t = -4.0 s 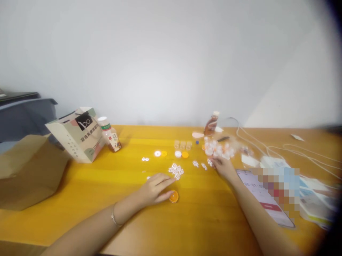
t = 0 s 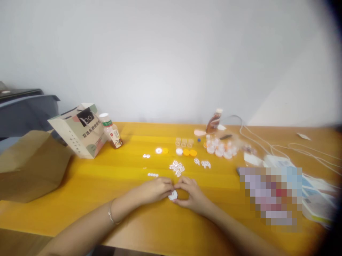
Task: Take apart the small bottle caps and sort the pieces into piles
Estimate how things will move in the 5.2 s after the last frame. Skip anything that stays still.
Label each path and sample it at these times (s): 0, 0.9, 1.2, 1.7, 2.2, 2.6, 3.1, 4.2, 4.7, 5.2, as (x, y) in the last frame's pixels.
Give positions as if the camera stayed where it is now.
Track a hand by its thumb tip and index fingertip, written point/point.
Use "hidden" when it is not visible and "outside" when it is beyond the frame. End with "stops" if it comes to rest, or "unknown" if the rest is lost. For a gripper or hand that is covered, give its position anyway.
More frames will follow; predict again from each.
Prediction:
left hand: (173, 193)/(174, 194) (155, 169)/(154, 171) (155, 171)/(154, 174) (171, 192)/(174, 190) (175, 195)/(176, 193) (175, 196)/(175, 194) (157, 177)/(159, 177) (158, 180)/(161, 179) (171, 192)/(171, 191) (170, 192)/(171, 191)

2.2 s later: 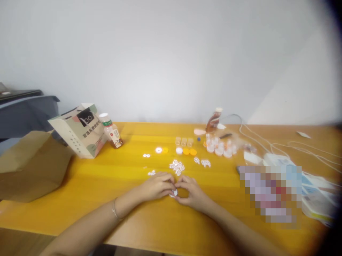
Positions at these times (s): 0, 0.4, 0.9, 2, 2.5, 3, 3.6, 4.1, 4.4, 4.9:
white inner cap disc: (173, 193) (174, 193) (173, 191) (173, 191) (175, 192) (175, 191) (173, 190) (173, 190) (173, 190) (178, 186)
left hand: (175, 194)/(176, 192) (175, 194)/(175, 193) (157, 177)/(159, 176) (158, 179)/(161, 178) (171, 191)/(171, 190) (170, 191)/(172, 190) (165, 177)/(165, 178) (141, 170)/(141, 170) (142, 170)/(144, 170) (169, 192)/(174, 187)
right hand: (176, 196)/(172, 190) (177, 195)/(174, 192) (176, 196)/(171, 189) (176, 196)/(171, 188) (176, 195)/(173, 191) (176, 195)/(172, 189) (176, 195)/(171, 187) (176, 195)/(171, 187) (176, 195)/(172, 188) (178, 191)/(176, 184)

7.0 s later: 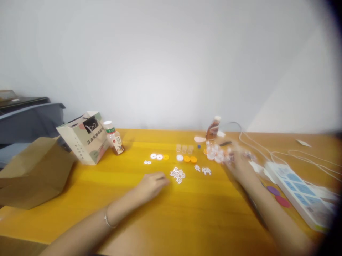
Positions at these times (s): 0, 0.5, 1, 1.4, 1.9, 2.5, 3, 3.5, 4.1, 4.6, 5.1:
clear plastic cap cover: hidden (189, 192) (185, 195) (180, 199) (178, 198) (178, 200) (183, 197) (184, 190) (173, 148) stops
white bottle cap: hidden (186, 195) (183, 197) (179, 202) (177, 201) (178, 203) (177, 203) (179, 207) (179, 203) stops
left hand: (164, 182)/(169, 183) (142, 161)/(145, 160) (148, 164)/(149, 159) (182, 210)/(178, 200) (176, 210)/(177, 200) (177, 212)/(179, 202) (177, 210)/(179, 200) (182, 198)/(185, 179) (173, 150)/(174, 146) (173, 155)/(175, 149) (181, 201)/(183, 201)
right hand: (224, 159)/(226, 153) (189, 196)/(188, 191) (185, 198)/(185, 194) (178, 208)/(179, 198) (179, 204)/(176, 196) (180, 207)/(180, 198) (179, 201)/(179, 196) (181, 190)/(183, 179) (181, 209)/(180, 203) (180, 204)/(178, 200) (179, 205)/(178, 204)

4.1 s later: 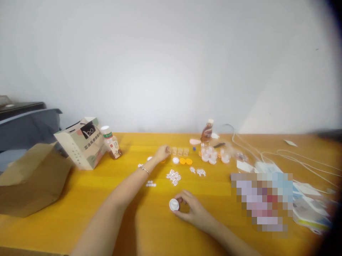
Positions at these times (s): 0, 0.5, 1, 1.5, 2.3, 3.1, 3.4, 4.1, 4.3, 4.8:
small white plastic insert: (174, 204) (174, 201) (175, 200) (170, 191) (171, 189) (173, 189) (172, 188) (169, 183) (167, 181) (172, 182)
left hand: (169, 153)/(170, 149) (169, 158)/(170, 152) (177, 203)/(179, 202) (173, 193)/(172, 190) (172, 191)/(173, 188) (172, 192)/(175, 187) (173, 191)/(175, 187) (169, 186)/(171, 182) (168, 184)/(171, 178) (170, 184)/(172, 176)
right hand: (176, 210)/(175, 204) (175, 205)/(174, 202) (174, 206)/(174, 205) (175, 208)/(171, 201) (172, 186)/(169, 189) (175, 185)/(172, 189) (173, 186)/(173, 186) (183, 175)/(181, 175) (179, 177)/(176, 175) (176, 181)/(173, 179)

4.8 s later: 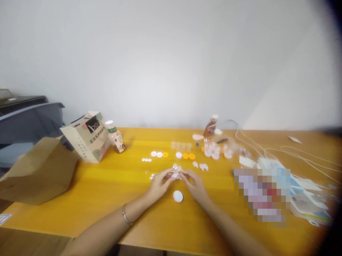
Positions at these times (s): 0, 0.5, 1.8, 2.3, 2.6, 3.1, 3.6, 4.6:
left hand: (175, 178)/(176, 170) (176, 180)/(176, 181) (178, 183)/(177, 178) (175, 183)/(177, 177) (176, 185)/(180, 181) (171, 180)/(174, 174) (167, 179)/(175, 173) (173, 181)/(173, 170)
right hand: (180, 175)/(177, 173) (178, 181)/(177, 180) (179, 175)/(178, 180) (178, 177)/(178, 180) (179, 176)/(181, 181) (185, 171)/(185, 172) (183, 171)/(180, 170) (178, 181)/(175, 178)

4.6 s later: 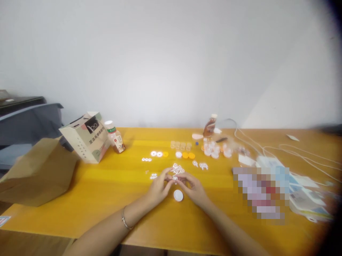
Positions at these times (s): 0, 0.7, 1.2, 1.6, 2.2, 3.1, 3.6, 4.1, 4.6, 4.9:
white bottle cap: (178, 196) (178, 196) (179, 196) (179, 196) (200, 155) stops
small white plastic insert: (175, 179) (214, 166) (209, 166) stops
left hand: (173, 180)/(173, 169) (178, 208)/(179, 189) (178, 201)/(178, 194) (177, 203)/(177, 194) (177, 201)/(177, 194) (180, 206)/(176, 194) (179, 197)/(181, 198) (178, 197)/(176, 197) (158, 173)/(156, 176) (158, 175)/(156, 178)
right hand: (178, 180)/(175, 178) (215, 165)/(216, 165) (211, 161)/(211, 162) (180, 203)/(181, 196) (200, 157)/(202, 158) (179, 210)/(179, 195) (180, 202)/(179, 196) stops

